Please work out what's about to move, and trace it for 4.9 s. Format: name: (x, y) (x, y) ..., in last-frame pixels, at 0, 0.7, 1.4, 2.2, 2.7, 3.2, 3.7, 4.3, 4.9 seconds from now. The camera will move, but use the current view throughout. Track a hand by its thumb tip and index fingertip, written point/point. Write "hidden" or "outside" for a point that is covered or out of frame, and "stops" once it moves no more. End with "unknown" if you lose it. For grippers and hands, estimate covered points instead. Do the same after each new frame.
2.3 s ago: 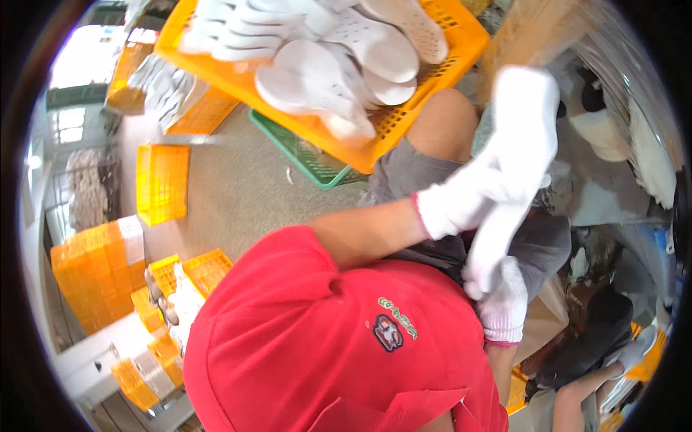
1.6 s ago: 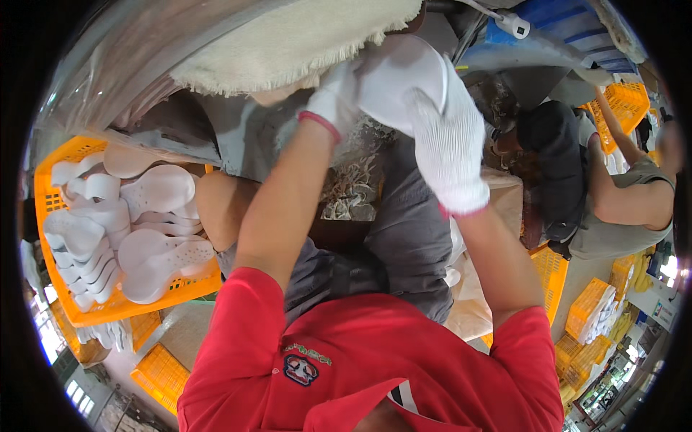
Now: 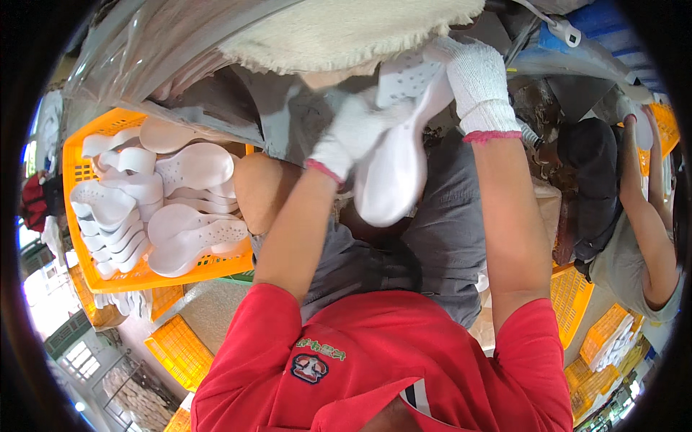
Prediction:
white shoe sole: (398, 140) (377, 97) (384, 88) (398, 148) (381, 97) (401, 155) (393, 142) (425, 150) hidden
left hand: (413, 99)/(403, 91) (339, 63)/(372, 55) (375, 71)/(390, 74) (376, 71)/(397, 67) (351, 72)/(387, 70) (343, 72)/(380, 61) (359, 81)/(391, 85) (344, 67)/(366, 55) (238, 161)/(231, 159)
right hand: (447, 64)/(443, 51) (390, 140)/(367, 105) (371, 101)/(361, 82) (368, 193)/(389, 134) (347, 131)/(380, 89) (361, 137)/(375, 85) (383, 210)/(393, 145) (465, 223)/(460, 203) (498, 237)/(503, 213)

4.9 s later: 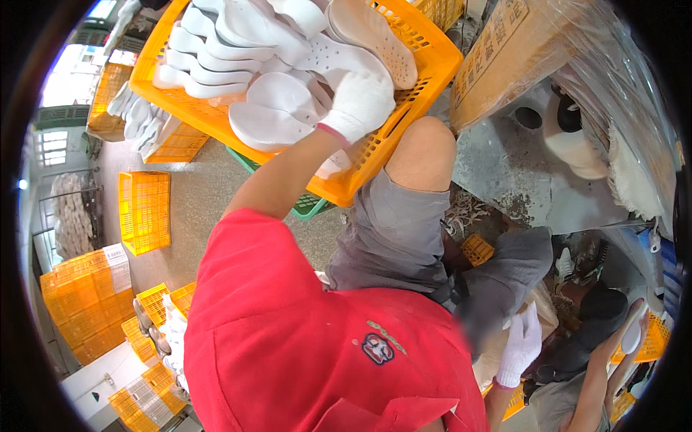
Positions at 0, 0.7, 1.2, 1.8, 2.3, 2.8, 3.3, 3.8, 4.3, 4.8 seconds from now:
white shoe sole: (344, 65) (358, 93) (553, 299) (584, 275) (552, 200) (601, 218) (553, 227) (545, 208) (558, 173) (537, 200)
left hand: (383, 106)/(377, 99) (380, 179)/(397, 169) (498, 269)/(502, 239) (576, 197)/(579, 195) (542, 186)/(533, 157) (580, 166)/(578, 174) (561, 203)/(558, 195) (539, 149)/(556, 173) (547, 161)/(543, 158) (549, 129)/(563, 153)
right hand: (513, 319)/(526, 306) (497, 258)/(481, 214) (526, 323)/(536, 310) (560, 300)/(583, 294) (587, 191)/(588, 186) (592, 232)/(626, 237) (589, 197)/(596, 185) (519, 246)/(538, 211) (547, 179)/(554, 166) (517, 196)/(533, 178)

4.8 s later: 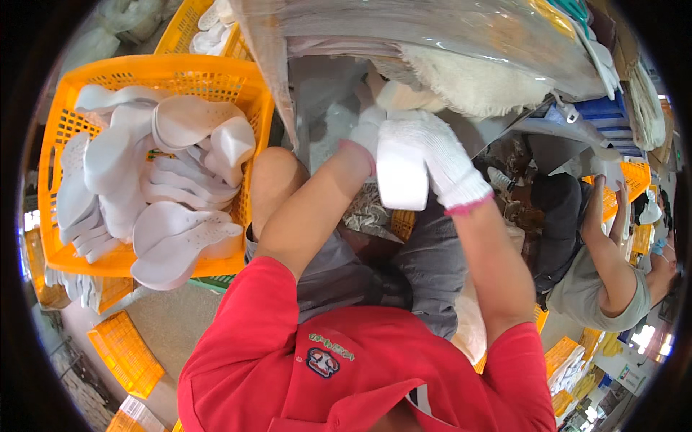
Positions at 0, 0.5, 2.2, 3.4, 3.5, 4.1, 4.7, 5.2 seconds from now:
white shoe sole: (401, 164) (405, 114) (499, 231) hidden hidden hidden hidden hidden
white shoe sole: (230, 147) (230, 147) hidden (414, 120) (408, 121) (466, 111) (468, 152) (409, 135)
left hand: (388, 82)/(417, 93) (381, 86)/(411, 93) (297, 154)/(265, 136) (389, 107)/(378, 108) (377, 123)/(365, 113) (444, 90)/(444, 101) (464, 128)/(459, 129) (382, 91)/(402, 93)
right hand: (380, 173)/(388, 144) (380, 159)/(405, 131) (510, 254)/(522, 233) (460, 140)/(472, 120) (459, 135)/(463, 118) (478, 132)/(516, 114) (467, 199)/(470, 157) (411, 163)/(416, 134)

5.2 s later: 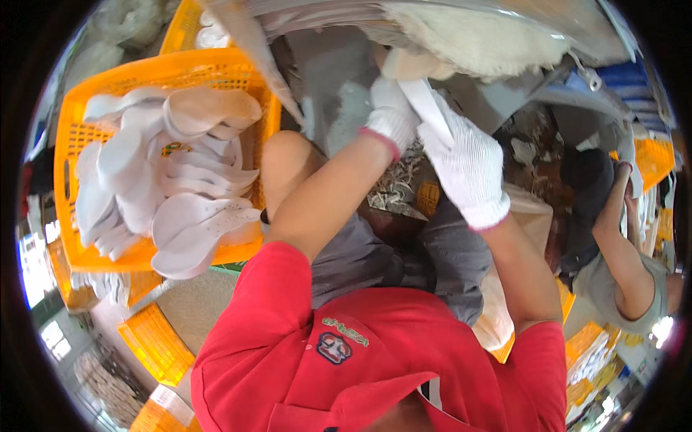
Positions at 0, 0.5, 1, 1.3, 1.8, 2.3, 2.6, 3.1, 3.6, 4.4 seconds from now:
white shoe sole: (426, 108) (443, 171) (451, 141) (433, 156) (416, 116) (436, 157) (428, 159) (452, 173) (536, 227) hidden
stack of white shoe soles: (208, 173) (208, 173) (208, 173) (208, 173) (208, 173) (208, 173) (208, 173) (208, 173) (197, 174) (168, 137)
left hand: (393, 64)/(415, 66) (406, 79)/(434, 86) (404, 78)/(460, 85) (371, 93)/(456, 105) (389, 66)/(424, 73) (392, 73)/(412, 71) (433, 94)/(440, 91) (403, 89)/(432, 85) (198, 149)/(193, 142) (157, 166)/(148, 158)
right hand: (427, 137)/(429, 106) (413, 163)/(412, 106) (410, 177)/(427, 123) (413, 217)/(441, 148) (395, 142)/(427, 95) (390, 125)/(408, 94) (409, 145)/(404, 106) (477, 201)/(489, 168) (519, 246)/(524, 229) (485, 219)/(488, 198)

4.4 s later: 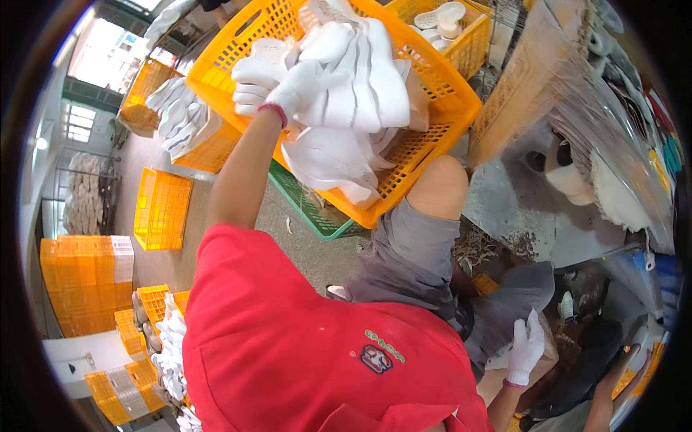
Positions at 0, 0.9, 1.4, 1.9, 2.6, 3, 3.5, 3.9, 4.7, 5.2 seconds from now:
stack of white shoe soles: (359, 81) (370, 128) stops
white shoe sole: hidden (335, 80) (548, 282) (579, 230) (581, 265) (593, 242) (564, 207) (556, 264) (537, 212) (527, 227)
left hand: (348, 91)/(340, 79) (343, 144)/(345, 137) (542, 241)/(540, 243) (571, 191)/(573, 195) (577, 230)/(576, 230) (580, 201)/(582, 205) (541, 202)/(526, 185) (575, 224)/(574, 225) (549, 170)/(560, 184) (548, 197)/(547, 191)
right hand: (520, 323)/(532, 311) (474, 289)/(490, 265) (544, 333)/(558, 322) (589, 249)/(610, 236) (583, 276)/(609, 279) (587, 258)/(620, 258) (585, 221)/(592, 221) (569, 243)/(585, 224) (538, 230)/(548, 211) (539, 210)/(545, 202)

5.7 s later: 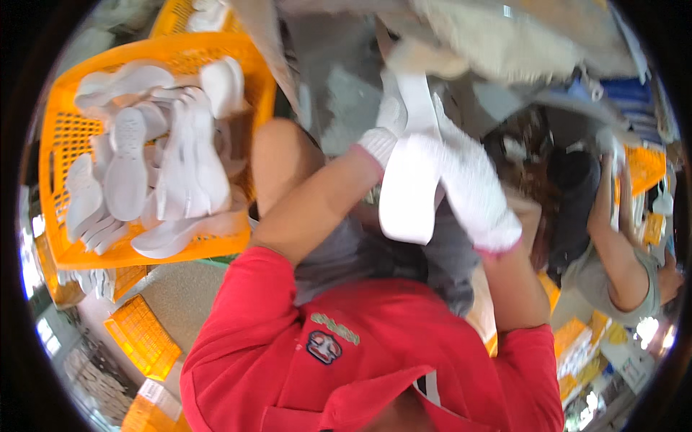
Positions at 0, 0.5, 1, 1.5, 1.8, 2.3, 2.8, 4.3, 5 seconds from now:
white shoe sole: (411, 162) (414, 100) (417, 139) (419, 96) (451, 173) (429, 171) (516, 199) hidden hidden
white shoe sole: (128, 164) (128, 164) (128, 164) (128, 164) (128, 164) (128, 164) (128, 164) (433, 84) (483, 84)
left hand: (398, 58)/(426, 67) (382, 50)/(419, 61) (389, 65)/(416, 63) (386, 61)/(406, 62) (398, 85)/(427, 85) (379, 80)/(399, 72) (358, 136)/(344, 117) (411, 83)/(386, 84) (462, 53)/(467, 56)
right hand: (415, 140)/(413, 118) (399, 131)/(428, 99) (405, 113)/(419, 88) (420, 156)/(418, 111) (470, 225)/(479, 197) (442, 218)/(448, 189) (508, 236)/(518, 219) (491, 102)/(489, 93) (516, 109)/(556, 96)

